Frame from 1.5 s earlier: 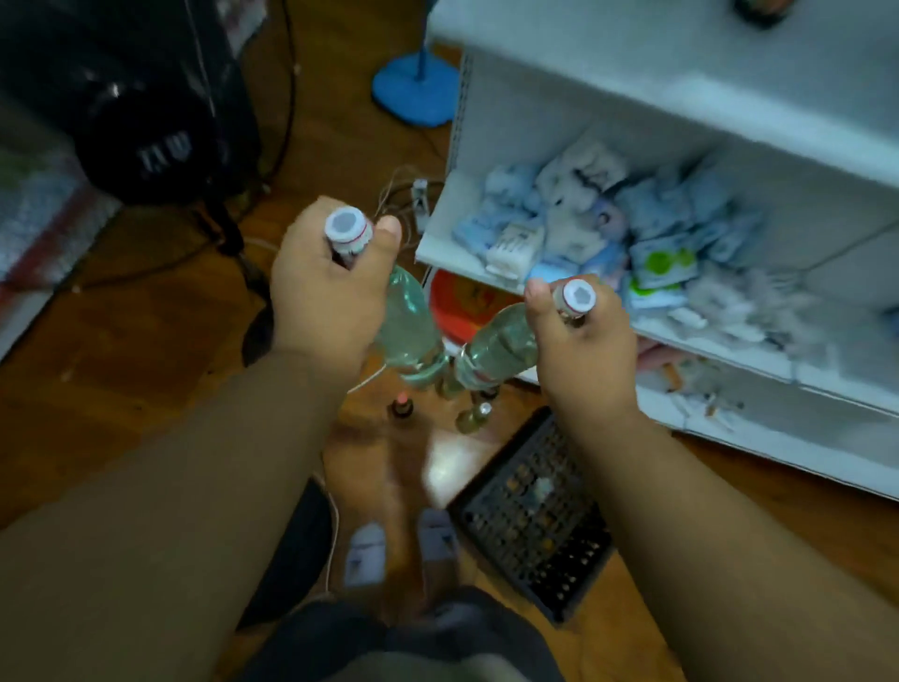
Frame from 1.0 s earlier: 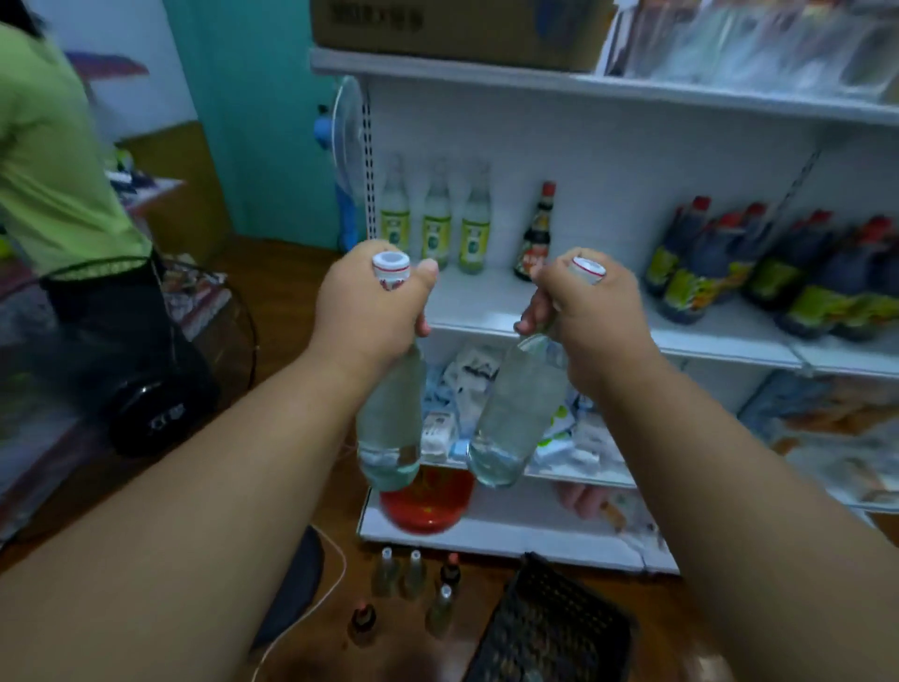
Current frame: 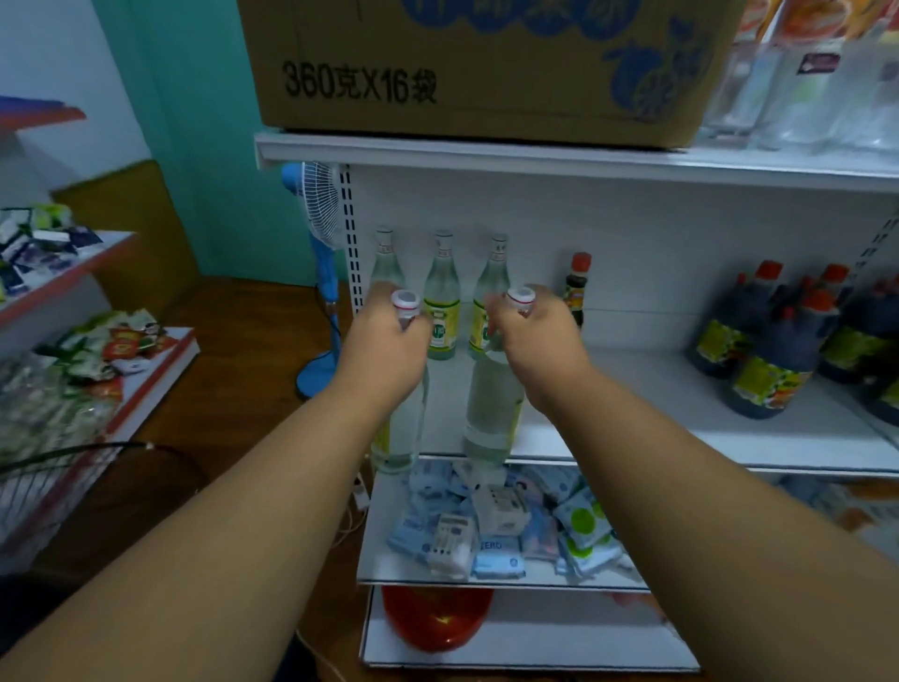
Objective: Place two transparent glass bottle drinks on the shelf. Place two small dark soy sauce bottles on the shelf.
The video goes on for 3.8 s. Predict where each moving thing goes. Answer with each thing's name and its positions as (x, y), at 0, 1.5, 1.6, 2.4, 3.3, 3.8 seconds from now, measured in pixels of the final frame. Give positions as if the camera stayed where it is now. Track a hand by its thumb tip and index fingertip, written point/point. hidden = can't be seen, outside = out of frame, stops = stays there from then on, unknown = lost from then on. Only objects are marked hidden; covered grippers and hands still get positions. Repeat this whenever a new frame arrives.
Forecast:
clear glass bottle with yellow label: (399, 398) (380, 344) (379, 342) (389, 319) (386, 331) (386, 331)
clear glass bottle with yellow label: (496, 389) (445, 330) (446, 331) (434, 314) (434, 317) (444, 356)
left hand: (420, 310)/(409, 303) (405, 340)/(375, 304) (400, 364)/(378, 330) (404, 350)/(373, 336) (390, 393)/(359, 366) (431, 568)/(415, 527)
right hand: (492, 299)/(499, 325) (427, 336)/(458, 303) (435, 359)/(463, 315) (422, 348)/(454, 325) (427, 365)/(460, 347) (458, 530)/(475, 502)

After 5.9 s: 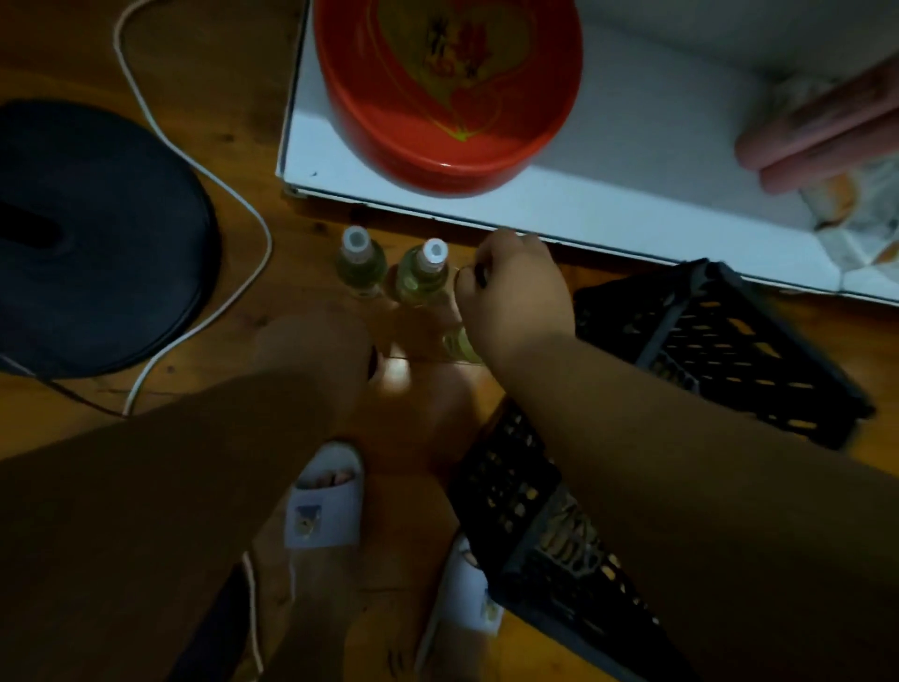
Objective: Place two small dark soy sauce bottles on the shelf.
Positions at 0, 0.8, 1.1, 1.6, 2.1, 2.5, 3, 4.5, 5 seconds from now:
small dark soy sauce bottle with red cap: (482, 276) (491, 279) (611, 281) hidden hidden hidden hidden hidden hidden
right hand: (466, 266)/(478, 258) (529, 277)/(520, 257) (722, 267)/(676, 234) unknown

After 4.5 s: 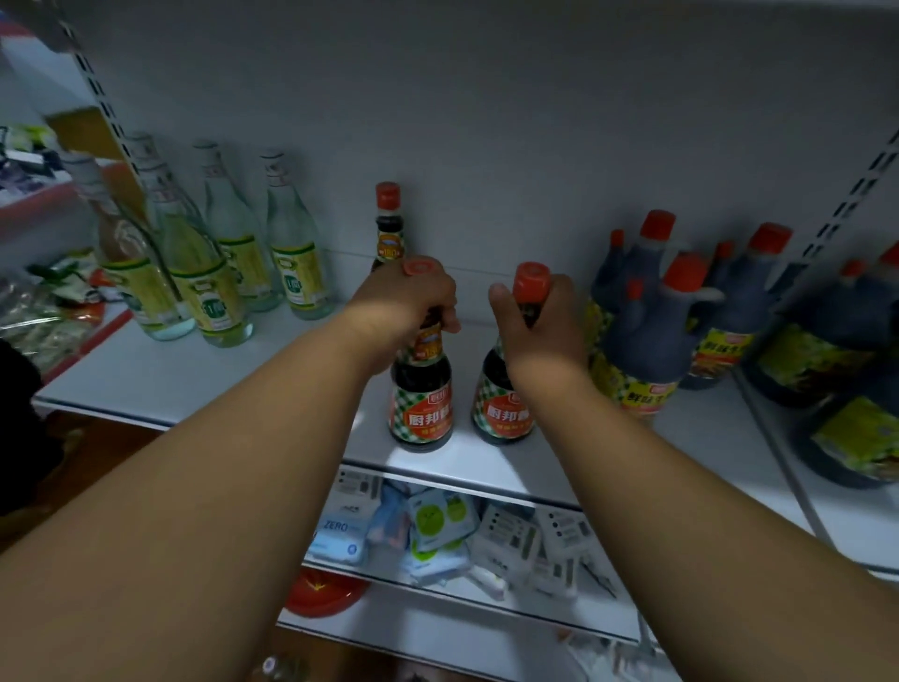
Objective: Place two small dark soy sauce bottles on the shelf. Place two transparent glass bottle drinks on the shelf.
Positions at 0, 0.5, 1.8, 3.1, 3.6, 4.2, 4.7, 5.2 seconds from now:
small dark soy sauce bottle with red cap: (421, 377) (426, 353) (459, 272) (455, 283) stops
small dark soy sauce bottle with red cap: (510, 374) (505, 350) (520, 279) (520, 292) stops
left hand: (459, 296)/(450, 304) (441, 367)/(407, 341) (466, 280)/(447, 266) (345, 458)/(340, 400) outside/(14, 611) outside/(56, 660) outside outside/(210, 677)
right hand: (495, 282)/(519, 296) (478, 364)/(507, 339) (502, 291)/(533, 277) (411, 415)/(475, 375) (133, 591)/(221, 517) (59, 679)/(125, 622) outside outside/(249, 681)

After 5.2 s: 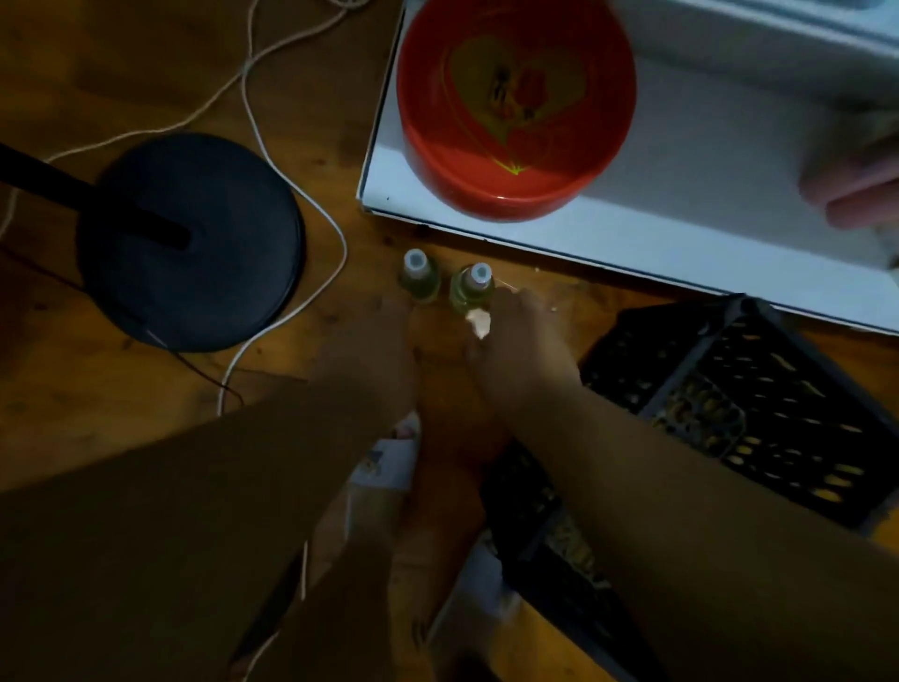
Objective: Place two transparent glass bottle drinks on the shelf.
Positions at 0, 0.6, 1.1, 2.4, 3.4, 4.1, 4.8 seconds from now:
clear glass bottle with yellow label: (419, 274) (420, 268) (363, 322) hidden hidden hidden hidden
clear glass bottle with yellow label: (473, 285) (457, 286) (467, 342) hidden hidden hidden hidden
left hand: (412, 336)/(399, 285) (441, 267)/(432, 249) (380, 286)/(360, 306) unknown
right hand: (469, 325)/(481, 294) (447, 278)/(465, 273) (456, 321)/(484, 349) unknown

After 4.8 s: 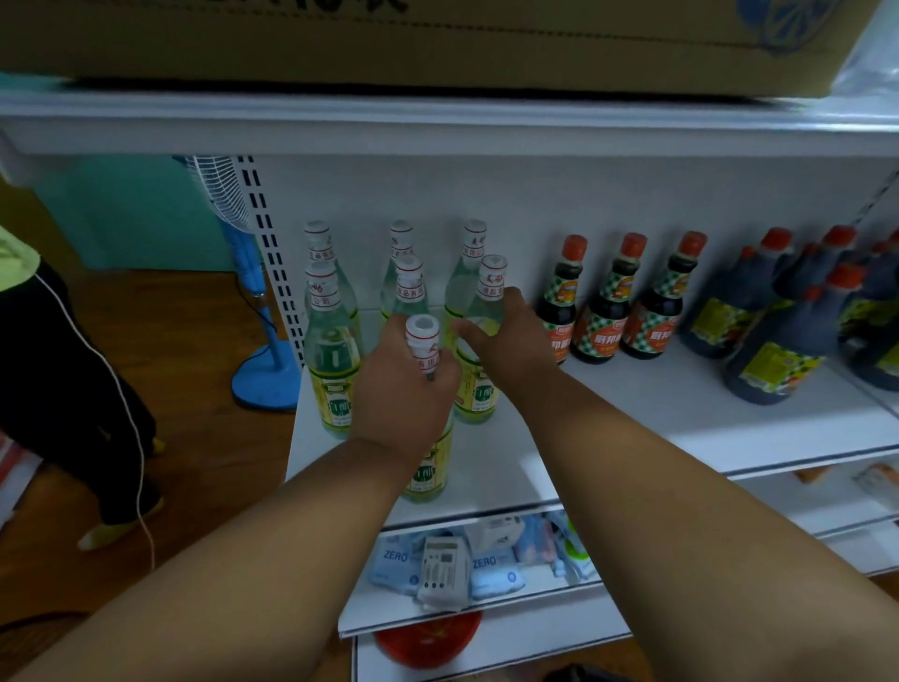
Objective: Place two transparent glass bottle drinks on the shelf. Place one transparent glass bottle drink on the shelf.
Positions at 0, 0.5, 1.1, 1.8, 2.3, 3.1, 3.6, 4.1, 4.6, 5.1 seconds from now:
clear glass bottle with yellow label: (426, 422) (422, 413) (348, 420) (349, 409) (327, 412) stops
left hand: (446, 347)/(428, 336) (424, 376)/(416, 351) (317, 404)/(307, 376) (302, 432)/(276, 410) (374, 553)/(349, 536) outside outside outside outside outside/(526, 568)
right hand: (454, 321)/(486, 305) (441, 398)/(444, 377) (334, 421)/(353, 389) (349, 423)/(378, 392) (423, 532)/(440, 479) outside outside outside outside (580, 534)/(618, 592)

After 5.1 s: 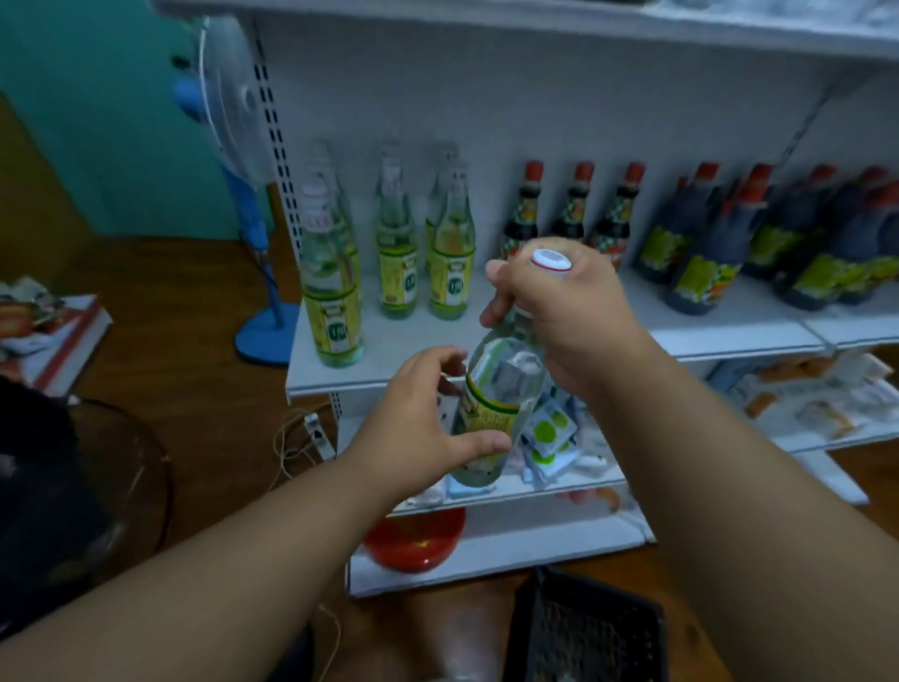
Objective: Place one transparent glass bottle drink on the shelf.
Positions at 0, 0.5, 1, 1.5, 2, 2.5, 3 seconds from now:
clear glass bottle with yellow label: (503, 387) (456, 264) (423, 252) (414, 248) (413, 252) (402, 252) (401, 258)
left hand: (515, 438)/(468, 348) (473, 354)/(445, 311) (441, 320)/(399, 300) (431, 318)/(396, 305) (415, 340)/(385, 312) (355, 333)/(307, 314) (348, 322)/(317, 295)
right hand: (486, 266)/(506, 296) (433, 182)/(451, 211) (393, 199)/(405, 212) (388, 233)/(403, 228) (395, 266)/(406, 240) (390, 300)/(424, 264) (392, 303)/(422, 272)

